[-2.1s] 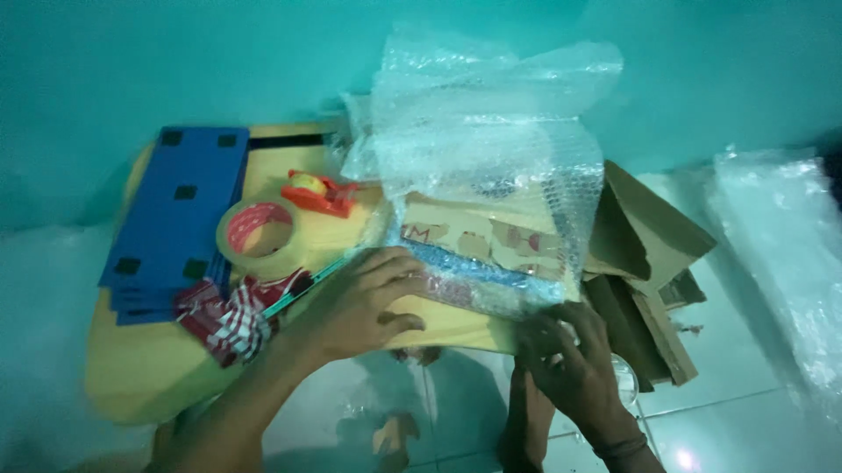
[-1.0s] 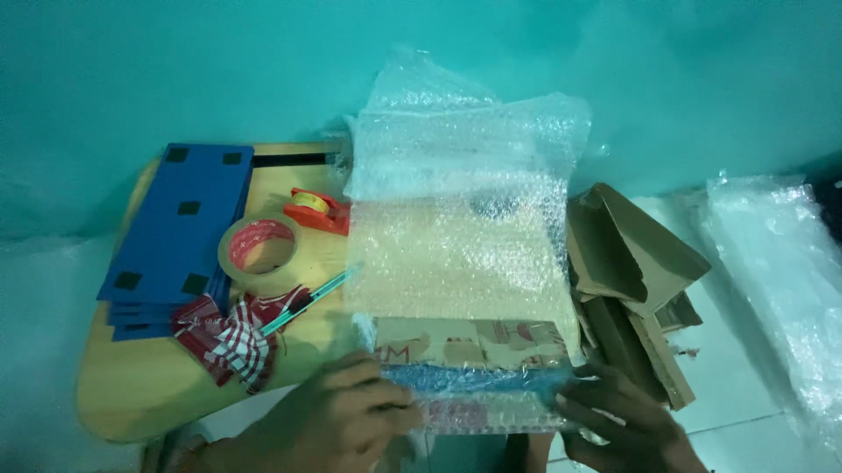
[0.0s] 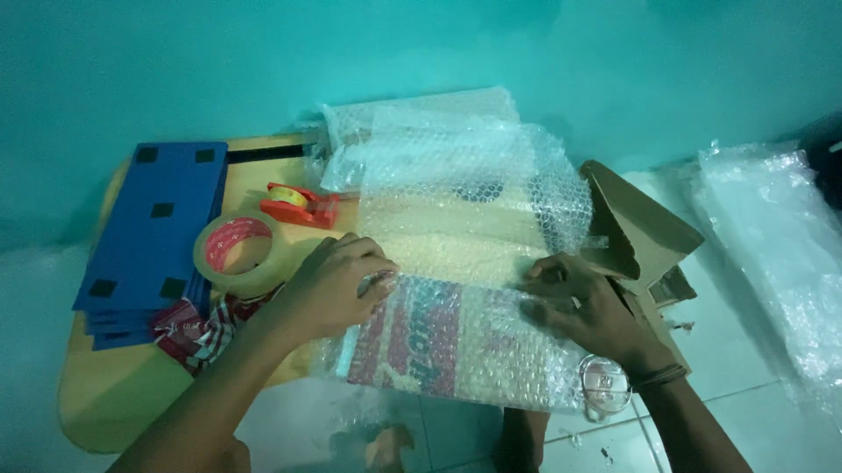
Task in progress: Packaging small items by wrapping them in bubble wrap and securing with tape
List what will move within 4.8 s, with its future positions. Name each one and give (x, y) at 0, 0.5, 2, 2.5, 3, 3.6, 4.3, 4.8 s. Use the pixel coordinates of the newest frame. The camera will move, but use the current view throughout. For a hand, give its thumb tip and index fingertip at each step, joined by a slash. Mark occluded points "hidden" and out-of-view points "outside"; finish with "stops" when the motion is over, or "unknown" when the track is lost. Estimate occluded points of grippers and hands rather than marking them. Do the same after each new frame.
left hand: (385, 284)/(390, 276) (381, 277)/(367, 259) (553, 232)/(574, 233) (541, 246)/(567, 244) (534, 249)/(561, 251) (565, 249)/(565, 239) (583, 232)/(561, 240) (601, 255)/(605, 235)
right hand: (524, 315)/(524, 278) (563, 242)/(574, 241) (597, 242)/(586, 257) (554, 445)/(554, 427) outside (569, 287)/(569, 261) (583, 292)/(594, 266) (581, 288)/(586, 271)

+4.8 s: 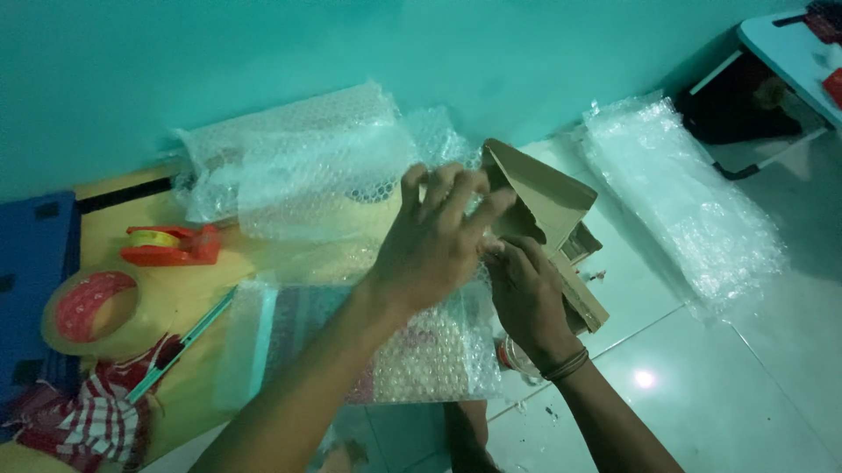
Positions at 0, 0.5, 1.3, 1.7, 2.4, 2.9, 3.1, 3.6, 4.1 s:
left hand: (494, 228)/(492, 208) (469, 266)/(459, 250) (475, 265)/(465, 253) (407, 244)/(400, 250) (323, 416)/(331, 360) (367, 404)/(377, 285) (362, 401)/(378, 294) (354, 407)/(383, 295) (286, 406)/(317, 353)
right hand: (490, 263)/(490, 245) (519, 233)/(524, 220) unknown

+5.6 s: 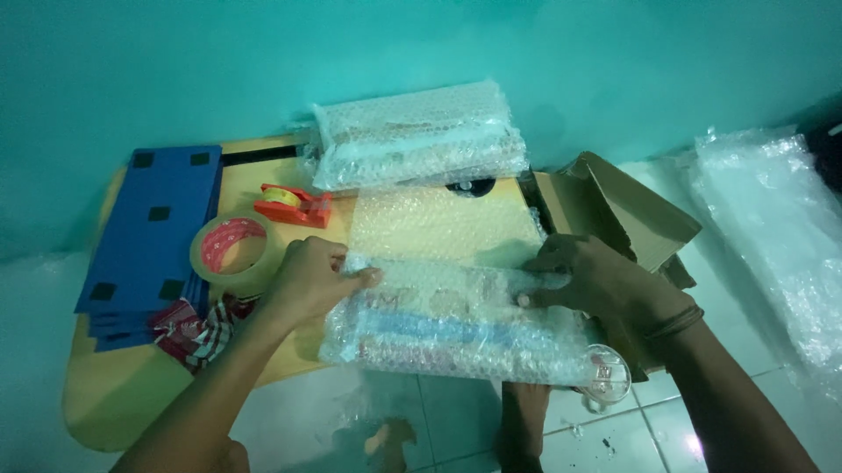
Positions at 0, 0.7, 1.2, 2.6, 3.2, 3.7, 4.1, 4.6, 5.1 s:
flat printed cardboard packet with blue strip: (460, 319) (460, 324) (455, 322) (449, 333) (431, 329) (436, 333) (442, 331) (434, 330) (441, 330)
clear bubble wrap sheet: (454, 289) (457, 294) (453, 295) (460, 327) stops
left hand: (375, 273)/(332, 285) (388, 268)/(359, 223) (386, 261)/(358, 189) (376, 314)/(366, 308) (348, 308)/(340, 323) (349, 324)/(344, 333) (323, 295)/(321, 314) (360, 438)/(370, 423) (355, 424)/(357, 431)
right hand: (536, 284)/(529, 281) (554, 241)/(557, 213) (554, 260)/(542, 258) (387, 335)/(395, 299) (351, 337)/(378, 332) (360, 333)/(390, 336) (359, 336)/(391, 335) (370, 334)/(375, 319) (379, 336)/(374, 313)

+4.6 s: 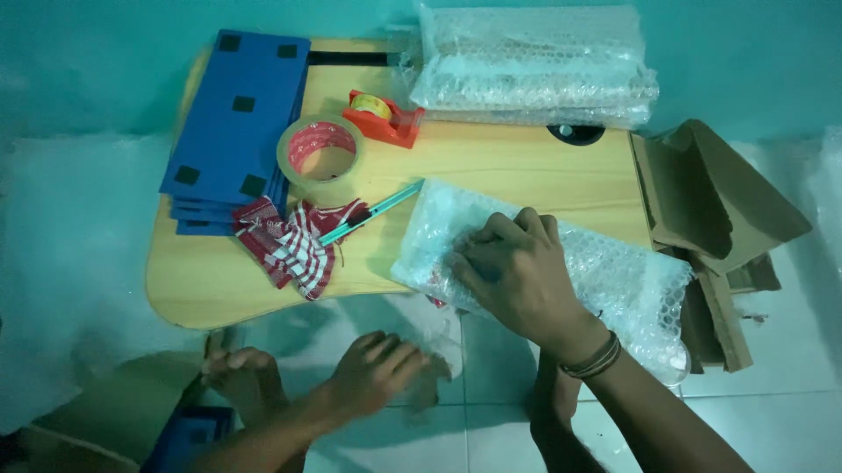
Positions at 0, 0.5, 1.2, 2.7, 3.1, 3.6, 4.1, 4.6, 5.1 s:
flat printed cardboard packet with blue strip: (542, 273) (546, 274) (541, 268) (527, 267) (527, 264) (526, 268) (524, 266) (532, 271) (536, 269)
clear bubble wrap sheet: (545, 273) (549, 274) (545, 266) (527, 264) (527, 261) (526, 265) (525, 263) (532, 269) (536, 267)
left hand: (412, 364)/(424, 352) (398, 351)/(398, 357) (508, 289)/(527, 259) (534, 260)/(539, 263) (529, 280)/(536, 277) (529, 296)/(529, 286) (526, 278)/(527, 267) (539, 229)/(542, 241) (567, 231)/(570, 232)
right hand: (455, 267)/(461, 253) (465, 270)/(461, 247) (560, 304)/(562, 257) (561, 295)/(559, 273) (547, 300)/(556, 278) (571, 286)/(569, 276) (570, 296)/(561, 268) (563, 269)/(572, 248) (585, 247)/(574, 232)

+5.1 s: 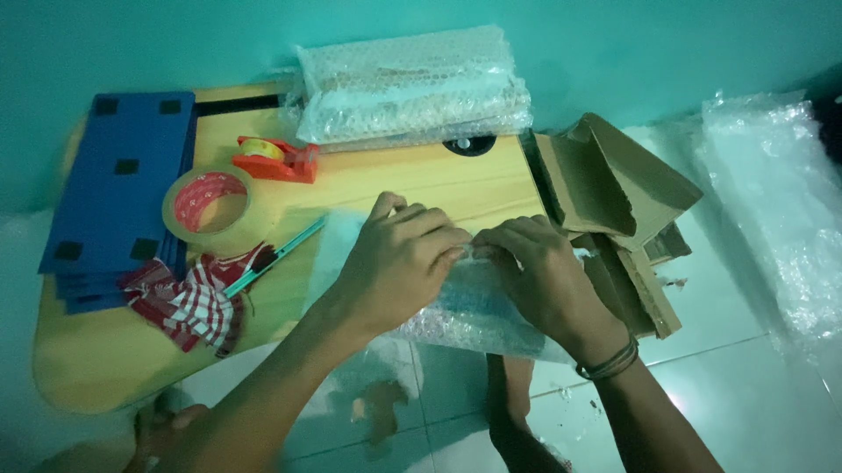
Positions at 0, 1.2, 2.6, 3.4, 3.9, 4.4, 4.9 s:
flat printed cardboard packet with blue strip: (447, 282) (450, 283) (450, 280) (458, 285) (472, 286) (470, 284) (464, 286)
clear bubble wrap sheet: (447, 281) (450, 281) (450, 278) (458, 285) (472, 286) (470, 284) (464, 286)
left hand: (465, 243)/(470, 243) (450, 275)/(466, 272) (450, 306)/(453, 304) (512, 312)/(518, 270) (521, 234)/(522, 244) (521, 229)/(525, 222) (486, 297)/(481, 293)
right hand: (492, 254)/(479, 241) (485, 294)/(483, 283) (505, 326)/(508, 294) (588, 283)/(589, 263) (579, 258)/(573, 232) (592, 268)/(588, 243) (601, 272)/(599, 246)

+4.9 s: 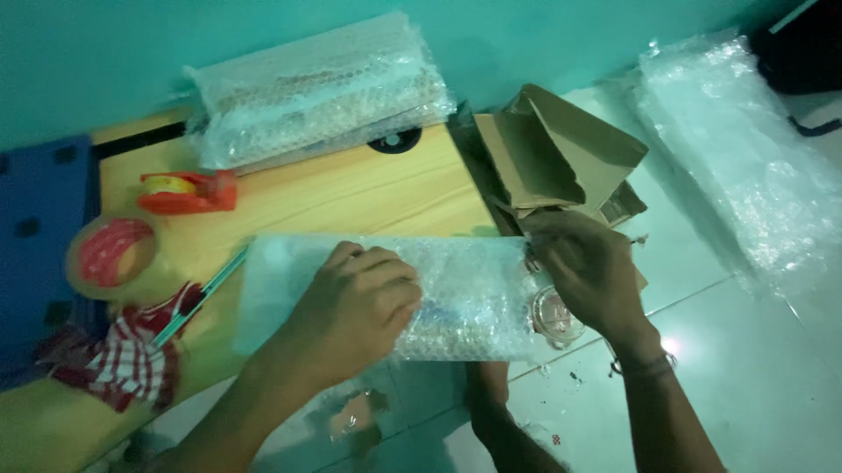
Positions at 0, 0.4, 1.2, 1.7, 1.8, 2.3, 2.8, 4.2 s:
flat printed cardboard packet with blue strip: (388, 297) (381, 297) (382, 282) (377, 282) (369, 284) (325, 302) stops
clear bubble wrap sheet: (388, 297) (381, 295) (381, 279) (376, 279) (369, 282) (325, 300) stops
small red tape dispenser: (188, 193) (188, 193) (188, 193) (208, 190) (204, 187) (293, 330) (327, 333) (316, 336)
left hand: (417, 303)/(414, 298) (373, 378)/(380, 293) (240, 244)/(223, 198) (163, 217)/(164, 149) (153, 214)/(156, 145) (202, 360)/(248, 305) (261, 389)/(294, 339) (206, 382)/(285, 368)
right hand: (532, 256)/(526, 229) (436, 351)/(435, 299) (415, 335)/(411, 293) (409, 340)/(415, 294) (410, 343)/(424, 275) (407, 336)/(393, 314) (327, 396)/(336, 369) (381, 361)/(391, 374)

